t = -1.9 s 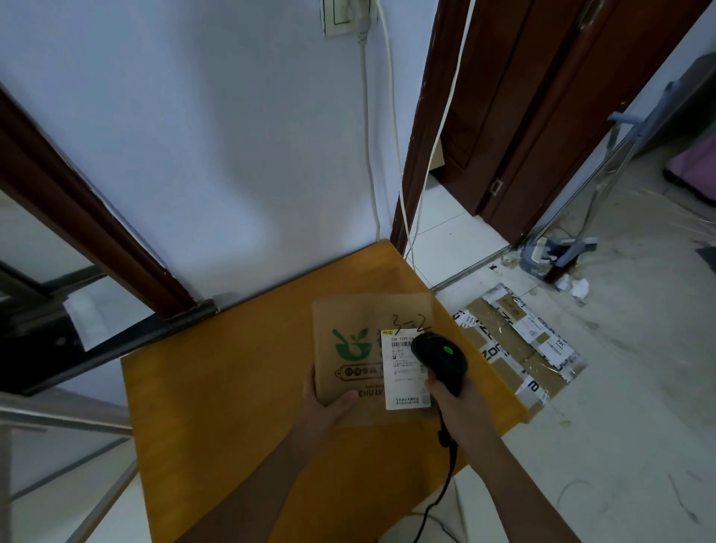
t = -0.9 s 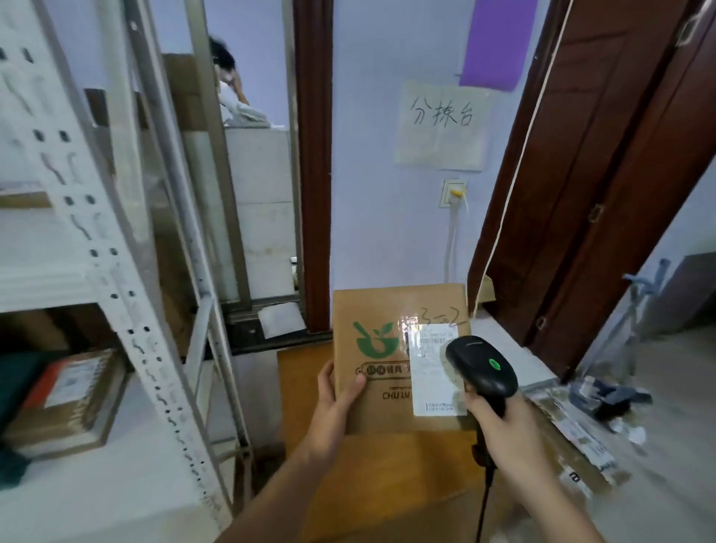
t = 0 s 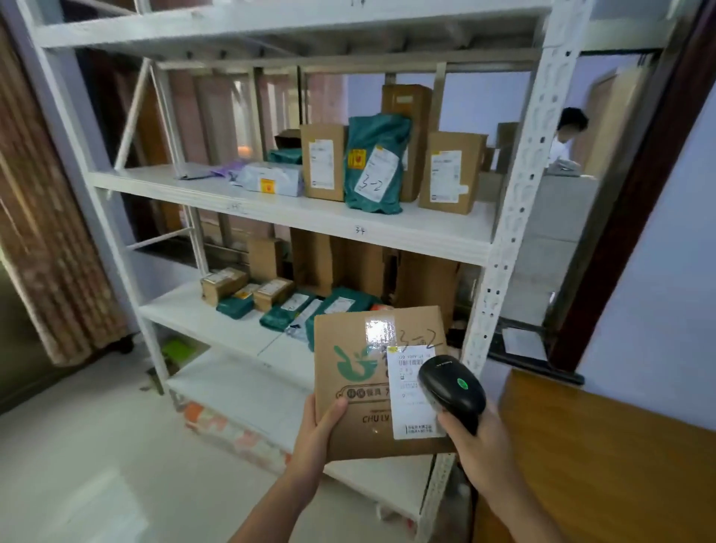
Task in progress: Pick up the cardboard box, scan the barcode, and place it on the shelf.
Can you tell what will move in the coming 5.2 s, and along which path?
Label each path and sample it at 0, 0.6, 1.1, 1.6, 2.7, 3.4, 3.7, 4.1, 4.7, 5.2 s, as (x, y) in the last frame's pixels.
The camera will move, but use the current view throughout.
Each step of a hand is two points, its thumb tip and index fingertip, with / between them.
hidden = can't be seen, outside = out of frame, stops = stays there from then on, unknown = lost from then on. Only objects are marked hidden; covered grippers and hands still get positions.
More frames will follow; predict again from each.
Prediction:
brown cardboard box with green logo: (383, 383) (212, 324) (153, 252) (72, 186) (88, 134) (135, 144) (160, 146) (178, 145) (191, 144) (192, 143)
black corded barcode scanner: (454, 397) (274, 328) (212, 253) (124, 191) (113, 146) (135, 159) (136, 151) (143, 146) (149, 150) (121, 149)
left hand: (350, 405)/(340, 392) (180, 343)/(182, 339) (128, 271)/(127, 274) (52, 202)/(55, 205) (70, 141)/(80, 145) (126, 158)/(123, 145) (144, 159)/(142, 145) (160, 155)/(161, 146) (173, 157)/(180, 148) (148, 157)/(152, 148)
right hand: (435, 415)/(445, 399) (257, 339)/(271, 321) (200, 263)/(208, 248) (113, 200)/(121, 186) (103, 152)/(112, 146) (126, 163)/(137, 158) (131, 157)/(136, 144) (139, 152)/(142, 149) (143, 157)/(146, 154) (118, 154)/(119, 154)

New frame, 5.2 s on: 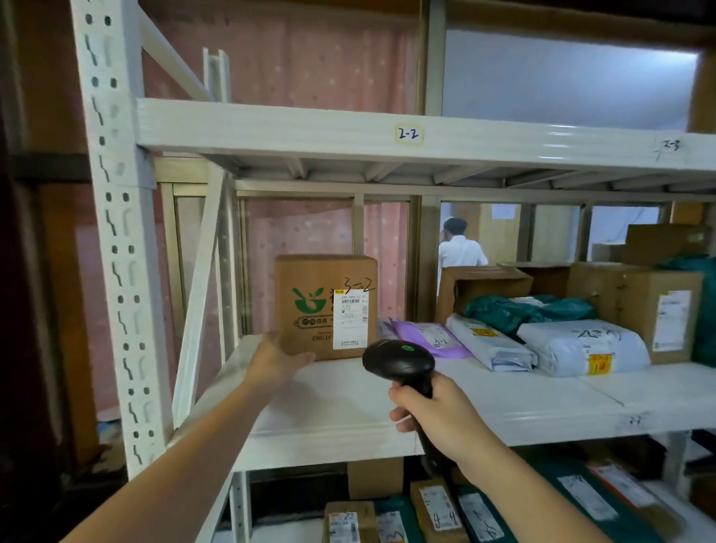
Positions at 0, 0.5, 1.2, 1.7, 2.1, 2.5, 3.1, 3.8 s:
black corded barcode scanner: (403, 375) (510, 461) outside outside outside outside outside outside
left hand: (310, 360)/(286, 335) (397, 424)/(371, 382) outside outside outside outside outside outside
right hand: (393, 389)/(390, 386) (490, 485)/(498, 491) outside outside outside outside outside outside

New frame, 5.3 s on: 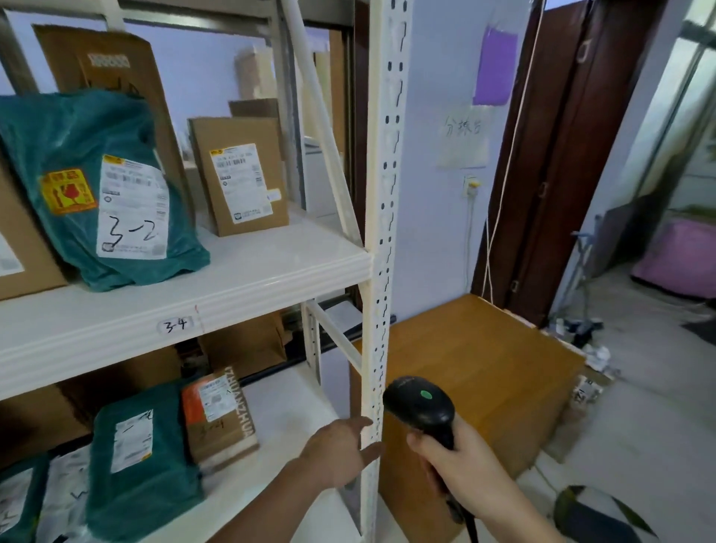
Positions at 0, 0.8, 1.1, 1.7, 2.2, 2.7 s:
black corded barcode scanner: (423, 418) (488, 339) (479, 325) (437, 336) (418, 372) (410, 383)
left hand: (388, 441)/(375, 418) (448, 375)/(429, 361) (443, 364)/(421, 354) (426, 362)/(412, 360) (408, 377)/(387, 376) (413, 374)/(394, 364)
right hand: (406, 433)/(407, 425) (483, 349)/(485, 346) (476, 336)/(477, 332) (437, 346)/(436, 341) (416, 384)/(418, 380) (404, 392)/(417, 377)

